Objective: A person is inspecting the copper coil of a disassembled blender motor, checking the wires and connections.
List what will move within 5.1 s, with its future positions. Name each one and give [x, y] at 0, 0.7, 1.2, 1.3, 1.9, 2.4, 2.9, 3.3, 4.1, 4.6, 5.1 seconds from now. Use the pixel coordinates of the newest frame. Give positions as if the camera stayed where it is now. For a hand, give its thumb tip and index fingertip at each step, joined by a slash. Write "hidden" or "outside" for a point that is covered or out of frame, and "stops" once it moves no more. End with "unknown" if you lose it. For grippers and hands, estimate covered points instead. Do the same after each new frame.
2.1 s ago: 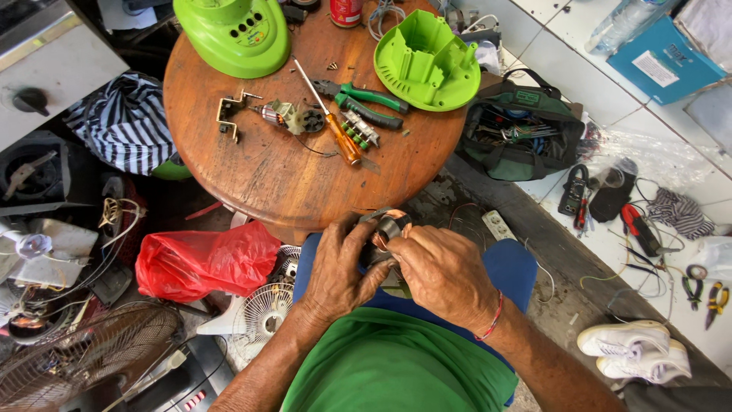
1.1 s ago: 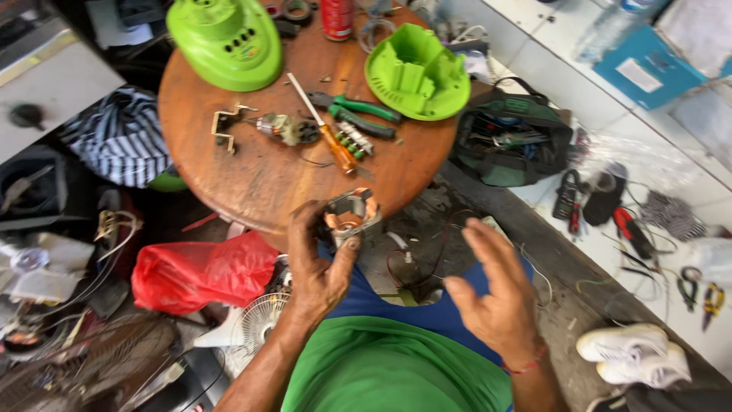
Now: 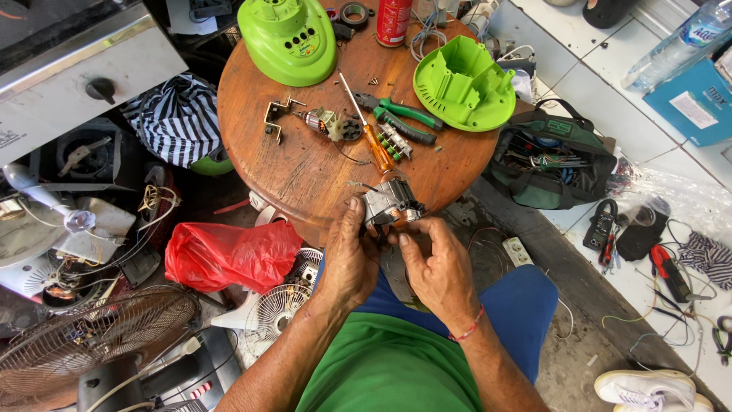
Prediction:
motor stator with copper coils: [391, 206] [391, 202] [382, 200] [381, 199] [379, 199] [397, 214] [397, 218] [401, 223] [401, 225] [405, 228] [407, 233]
left hand: [357, 200]/[376, 203] [350, 201]/[379, 198] [347, 198]/[382, 194] [346, 199]/[383, 198] [343, 200]/[377, 201] [367, 226]/[361, 197] [385, 247]/[358, 203] [382, 247]/[366, 200] [383, 251]/[365, 204] [392, 262]/[370, 208] [384, 261]/[370, 210]
right hand: [401, 236]/[407, 226] [389, 246]/[378, 226] [379, 255]/[364, 235] [377, 258]/[363, 239] [375, 272]/[358, 255] [404, 256]/[394, 245] [411, 254]/[406, 248] [400, 264]/[399, 255] [413, 259]/[411, 272] [408, 270]/[409, 281] [409, 293]/[402, 277]

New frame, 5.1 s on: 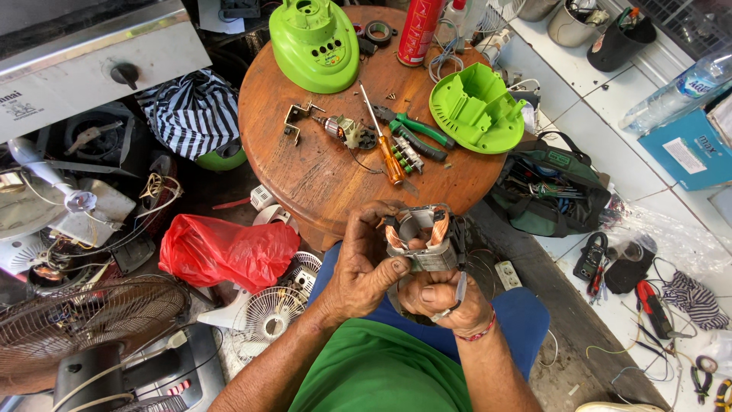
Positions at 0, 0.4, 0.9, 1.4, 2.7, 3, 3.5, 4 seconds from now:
motor stator with copper coils: [422, 238] [418, 236] [416, 237] [422, 239] [397, 205] [396, 202] [397, 206] [398, 214]
left hand: [400, 262]/[390, 213] [400, 252]/[389, 209] [398, 251]/[392, 208] [399, 250]/[396, 209] [363, 209]/[388, 200] [360, 206]/[393, 191] [361, 204]/[401, 201] [363, 208]/[396, 216]
right hand: [417, 297]/[413, 280] [410, 296]/[408, 269] [406, 280]/[422, 272] [412, 277]/[426, 277] [416, 271]/[394, 264] [414, 271]/[396, 262] [420, 267]/[404, 261] [419, 264]/[408, 258]

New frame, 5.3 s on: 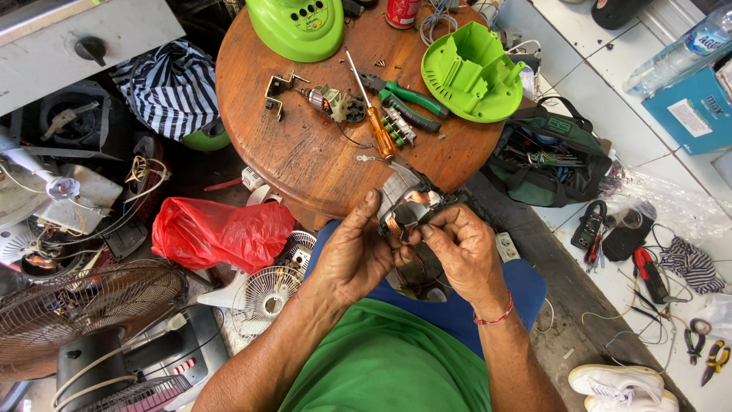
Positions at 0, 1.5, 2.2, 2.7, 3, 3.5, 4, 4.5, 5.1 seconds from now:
motor stator with copper coils: [406, 203] [401, 199] [409, 214] [411, 224] [406, 225] [409, 224] [406, 241] stops
left hand: [372, 194]/[403, 209] [375, 204]/[371, 193] [401, 233]/[383, 206] [406, 243]/[387, 209] [400, 241]/[383, 213] [412, 253]/[390, 213] [416, 256]/[400, 223] [418, 265]/[401, 224] [415, 262]/[407, 226]
right hand: [420, 226]/[425, 229] [427, 248]/[426, 224] [414, 234]/[413, 231] [411, 230]/[437, 219] [412, 243]/[443, 218] [451, 223]/[453, 201] [412, 220]/[416, 216] [413, 214]/[420, 213] [412, 222]/[415, 228]

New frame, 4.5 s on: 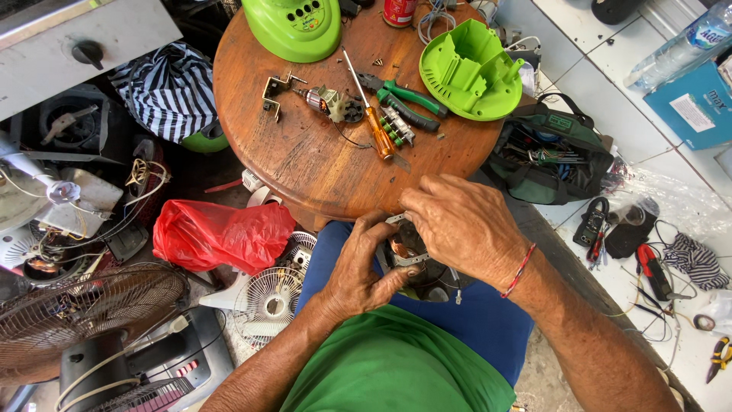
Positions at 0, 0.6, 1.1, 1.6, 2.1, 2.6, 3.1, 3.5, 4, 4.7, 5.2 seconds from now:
motor stator with copper coils: [406, 241] [404, 244] [402, 235] [406, 227] [407, 225] [408, 228] [406, 225] [398, 213] [386, 194] [379, 195] [378, 194]
left hand: [415, 265]/[398, 223] [413, 261]/[405, 226] [411, 254]/[400, 218] [414, 253]/[404, 218] [418, 249]/[407, 217] [417, 254]/[393, 223] [413, 252]/[407, 235] [394, 232]/[384, 214] [357, 191]/[358, 188] [349, 193]/[353, 194] [351, 183]/[368, 188]
right hand: [410, 213]/[417, 212] [410, 221]/[412, 227] [405, 225]/[409, 237] [411, 236]/[408, 239] [411, 235]/[403, 239] [419, 239]/[409, 242] [414, 234]/[410, 243] [450, 222]/[434, 209] [423, 232]/[427, 219] [387, 223]/[376, 213] [371, 228]/[362, 210]

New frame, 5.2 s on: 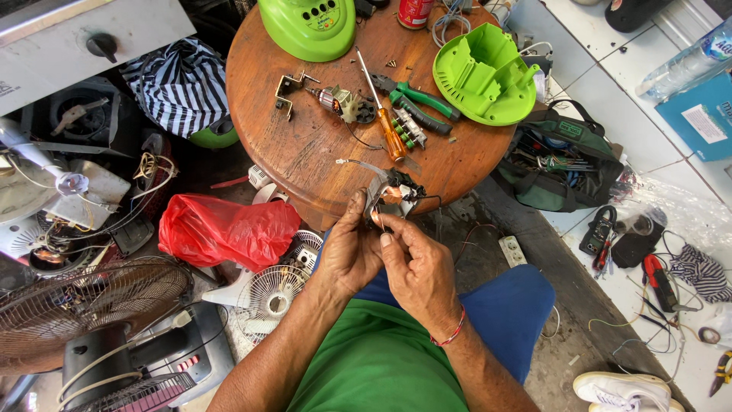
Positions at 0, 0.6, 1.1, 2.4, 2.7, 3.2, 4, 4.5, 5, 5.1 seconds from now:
motor stator with copper coils: [392, 198] [389, 198] [391, 195] [399, 205] [404, 211] [406, 207] [420, 211] [419, 203] [432, 226] [433, 226]
left hand: [365, 186]/[381, 192] [358, 191]/[385, 198] [358, 192]/[367, 191] [368, 199]/[378, 198] [373, 204]/[385, 204] [376, 201]/[382, 194] [386, 212]/[394, 205] [392, 204]/[392, 194] [421, 233]/[415, 213] [426, 238]/[418, 216]
right hand: [385, 232]/[376, 213] [379, 245]/[365, 233] [398, 251]/[385, 240] [404, 230]/[404, 230] [411, 237]/[409, 234] [425, 231]/[427, 232] [457, 229]/[456, 230] [445, 253]/[442, 246] [422, 238]/[431, 241] [418, 238]/[424, 238]

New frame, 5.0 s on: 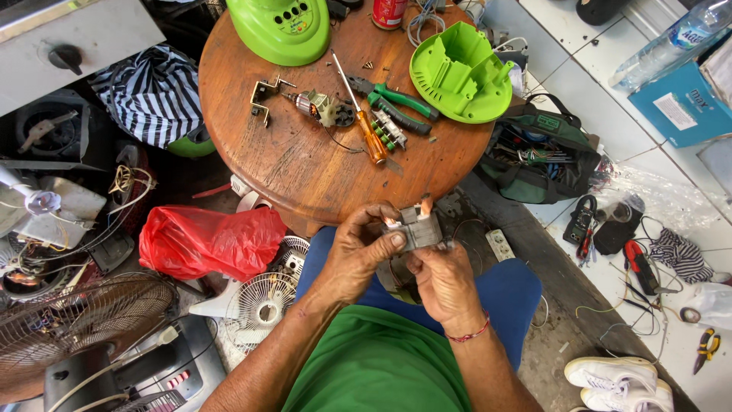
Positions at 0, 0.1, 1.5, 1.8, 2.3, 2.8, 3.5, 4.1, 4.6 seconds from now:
motor stator with copper coils: [415, 228] [416, 227] [413, 255] [408, 256] [402, 261] [403, 263] [407, 268] [408, 258] [411, 258]
left hand: [405, 235]/[398, 216] [410, 240]/[401, 218] [402, 293]/[403, 246] [399, 290]/[394, 234] [391, 297]/[401, 249] [396, 296]/[405, 261] [399, 300]/[415, 265] [406, 290]/[411, 218] [401, 290]/[399, 218]
right hand: [406, 240]/[415, 243] [402, 241]/[408, 240] [399, 259]/[409, 245] [400, 257]/[413, 241] [398, 263]/[416, 241] [395, 265]/[416, 243] [409, 270]/[420, 242] [461, 241]/[450, 208] [401, 228]/[397, 228]

